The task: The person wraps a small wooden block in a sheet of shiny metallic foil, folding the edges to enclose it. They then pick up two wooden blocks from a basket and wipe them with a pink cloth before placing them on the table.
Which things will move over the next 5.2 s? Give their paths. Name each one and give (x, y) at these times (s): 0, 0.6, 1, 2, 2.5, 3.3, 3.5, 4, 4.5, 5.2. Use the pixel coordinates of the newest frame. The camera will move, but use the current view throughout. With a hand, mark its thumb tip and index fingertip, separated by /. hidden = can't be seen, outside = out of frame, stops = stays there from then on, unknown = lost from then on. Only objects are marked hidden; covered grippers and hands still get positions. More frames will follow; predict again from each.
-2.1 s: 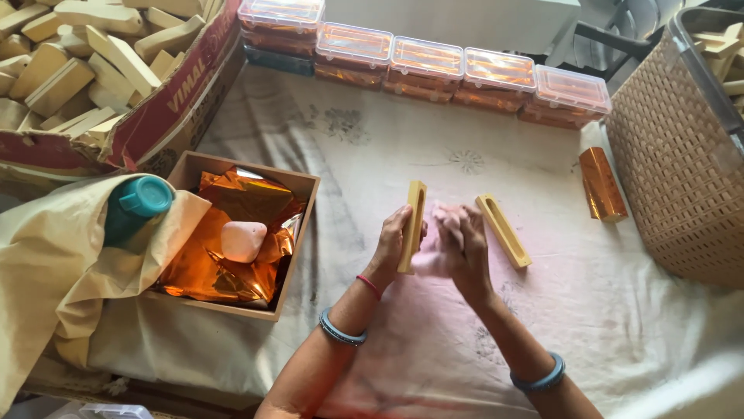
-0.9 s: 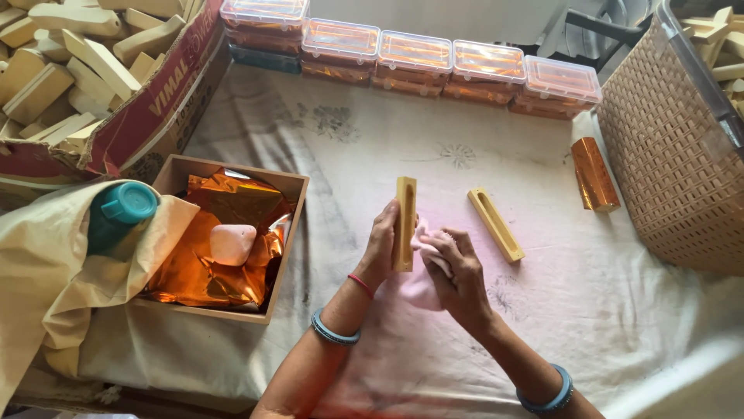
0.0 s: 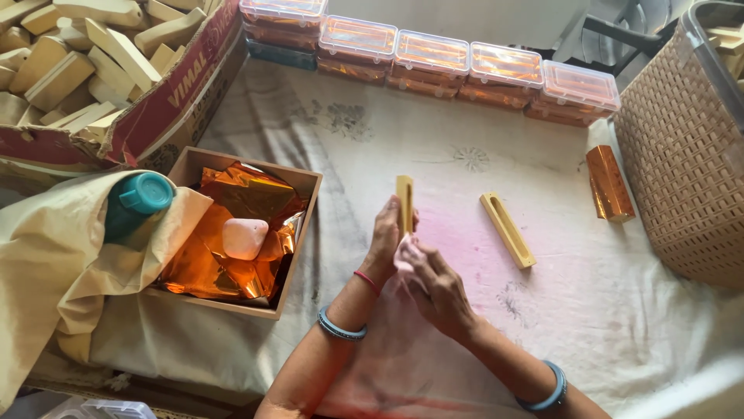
grooved wooden block: (405, 215) (411, 235) (408, 237) (395, 216) (413, 223) (426, 259) (410, 215) (387, 218) (406, 210) (410, 245)
pink cloth: (408, 257) (430, 216) (424, 253) (407, 247) (411, 270) (453, 215) (417, 234) (424, 266) (408, 240) (427, 205)
left hand: (393, 196)/(412, 208) (406, 199)/(433, 203) (408, 204)/(417, 226) (387, 201)/(403, 203) (403, 209)/(411, 198) (432, 223)/(448, 239) (402, 202)/(424, 206) (371, 193)/(396, 196) (397, 204)/(414, 204) (401, 202)/(428, 205)
right hand: (411, 270)/(408, 248) (425, 220)/(427, 208) (419, 269)/(412, 262) (415, 272)/(410, 248) (406, 283)/(399, 268) (444, 233)/(451, 204) (412, 260)/(420, 225) (414, 295)/(418, 248) (400, 252)/(406, 225) (418, 225)/(417, 214)

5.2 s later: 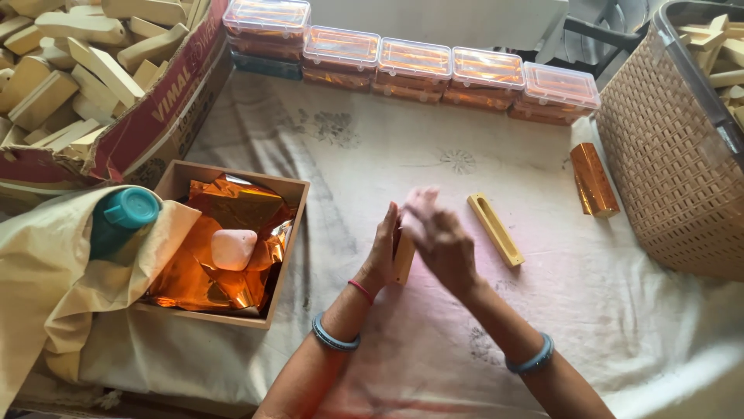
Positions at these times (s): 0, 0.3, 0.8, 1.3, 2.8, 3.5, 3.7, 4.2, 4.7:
grooved wooden block: (405, 248) (405, 242) (403, 247) (387, 236) (372, 223) (362, 225) stops
grooved wooden block: (495, 230) (495, 230) (495, 230) (495, 230) (495, 230) (447, 234) (445, 237) (446, 239) (458, 236)
pink cloth: (420, 207) (426, 225) (427, 237) (455, 230) (460, 236) (462, 235) (458, 235) (456, 242) (440, 247)
left hand: (394, 205)/(421, 207) (398, 207)/(414, 211) (404, 210)/(411, 209) (370, 198)/(390, 206) (345, 199)/(331, 182) (434, 249)/(420, 199) (427, 242)/(421, 213) (433, 252)/(430, 235) (429, 252)/(426, 241)
right hand: (412, 227)/(410, 217) (415, 225)/(415, 221) (414, 242)/(409, 235) (463, 236)/(448, 229) (450, 241)/(454, 224) (457, 252)/(460, 222) (456, 256)/(450, 231) (458, 252)/(456, 236) (441, 259)/(440, 243)

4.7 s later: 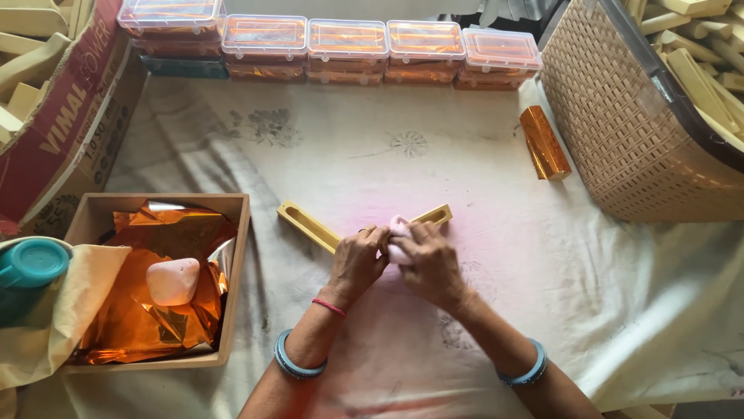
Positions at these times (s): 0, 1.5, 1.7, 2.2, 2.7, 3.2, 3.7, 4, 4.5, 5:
grooved wooden block: (416, 226) (385, 217) (386, 223) (386, 225) (405, 222) (414, 224) (407, 221) (411, 218) (407, 223) (408, 225)
pink cloth: (400, 240) (381, 233) (415, 204) (400, 215) (429, 221) (400, 223) (434, 216) (408, 226) (420, 216) (451, 212)
left hand: (390, 246)/(385, 235) (362, 212)/(378, 220) (373, 214)/(383, 225) (377, 222)/(381, 222) (387, 229)/(383, 221) (383, 247)/(375, 244) (395, 245)/(386, 216) (391, 247)/(386, 224) (394, 251)/(383, 230) (398, 243)/(377, 244)
right hand: (403, 251)/(399, 235) (380, 252)/(372, 225) (404, 225)/(403, 210) (395, 234)/(391, 211) (415, 231)/(417, 207) (402, 237)/(392, 219) (428, 225)/(431, 203) (408, 238)/(405, 226) (421, 231)/(418, 216) (448, 211)/(447, 201)

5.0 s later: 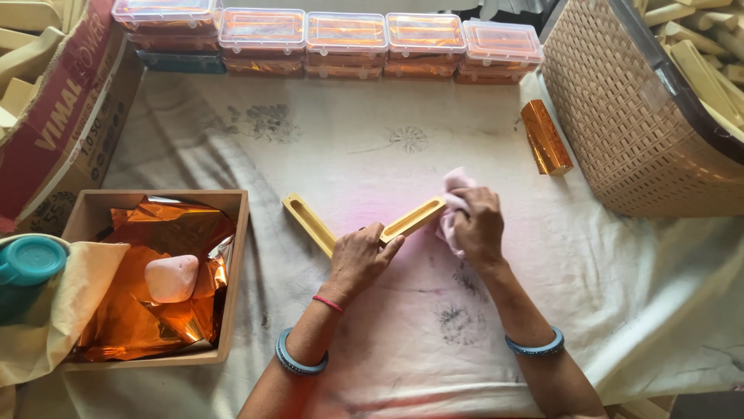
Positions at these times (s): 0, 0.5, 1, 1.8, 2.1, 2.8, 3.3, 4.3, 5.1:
grooved wooden block: (313, 227) (313, 227) (313, 227) (313, 227) (313, 227) (313, 227) (313, 227) (313, 227) (364, 234)
grooved wooden block: (412, 220) (407, 211) (398, 216) (399, 211) (393, 219) (371, 217) (374, 214) (368, 217) (475, 203)
pink cloth: (455, 207) (393, 229) (407, 209) (391, 227) (426, 219) (404, 277) (384, 239) (399, 235) (496, 185)
left hand: (402, 238)/(380, 240) (397, 232)/(382, 228) (381, 215)/(381, 234) (371, 212)/(377, 233) (371, 212)/(374, 236) (358, 206)/(379, 199) (369, 210)/(385, 198) (362, 213)/(377, 204) (373, 240)/(361, 191)
right hand: (452, 207)/(451, 197) (399, 238)/(392, 214) (409, 232)/(406, 196) (394, 243)/(386, 213) (418, 221)/(424, 186) (392, 243)/(391, 250) (377, 258)/(385, 215) (379, 262)/(389, 237) (485, 194)/(492, 172)

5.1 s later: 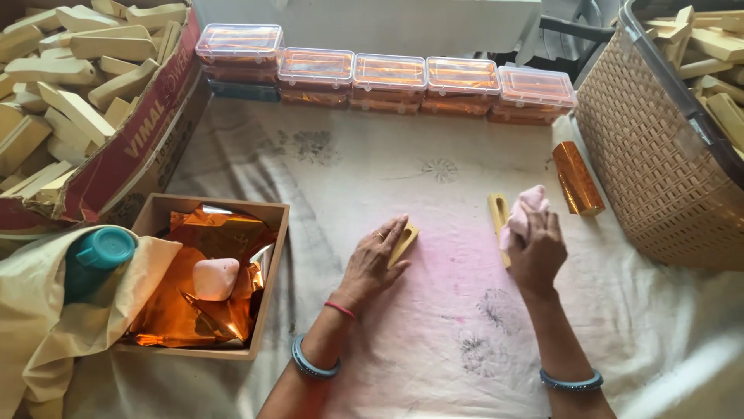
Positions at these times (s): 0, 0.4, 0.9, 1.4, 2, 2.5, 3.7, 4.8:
grooved wooden block: (394, 250) (403, 259) (414, 259) (427, 251) (420, 248) (418, 244) (414, 241) (450, 281)
pink cloth: (524, 214) (449, 238) (399, 273) (473, 236) (417, 241) (470, 241) (440, 228) (601, 271)
left hand: (401, 258)/(394, 211) (390, 283)/(386, 259) (395, 275)/(401, 219) (399, 255)/(397, 228) (398, 254)/(396, 225) (399, 247)/(397, 220) (404, 255)/(409, 243) (420, 266)/(426, 248)
right hand: (513, 223)/(521, 202) (442, 256)/(439, 232) (403, 285)/(387, 260) (463, 244)/(461, 230) (424, 262)/(411, 234) (463, 256)/(462, 226) (431, 237)/(429, 215) (460, 295)/(466, 248)

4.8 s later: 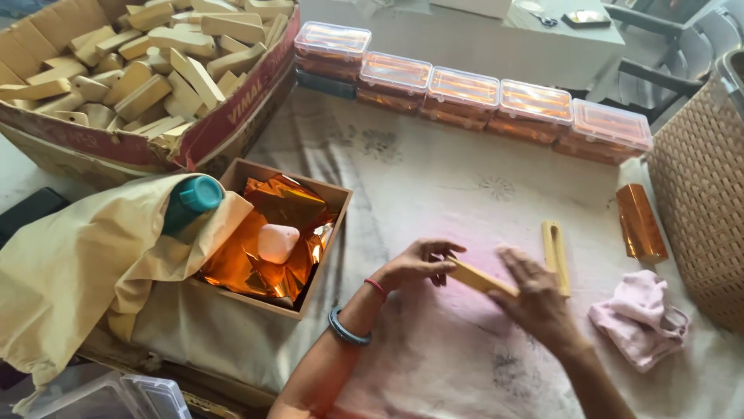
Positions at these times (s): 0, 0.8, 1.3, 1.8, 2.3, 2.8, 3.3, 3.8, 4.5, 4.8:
grooved wooden block: (482, 280) (580, 258) (551, 246) (554, 243) (553, 239) (552, 236) (560, 236) stops
left hand: (454, 261)/(462, 247) (444, 243)/(451, 241) (446, 248)/(452, 243) (443, 242)/(449, 238) (442, 241)/(448, 236) (441, 241)/(447, 236) (442, 246)/(449, 241) (436, 253)/(441, 245) (298, 207)/(283, 230) (312, 224)/(301, 240)
right hand: (490, 296)/(502, 252) (572, 252)/(597, 241) (540, 241)/(565, 229) (538, 246)/(566, 221) (536, 242)/(562, 218) (537, 240)/(565, 212) (553, 231)/(590, 211) (587, 227)/(588, 236) (587, 246)/(590, 247) (586, 246)/(588, 246)

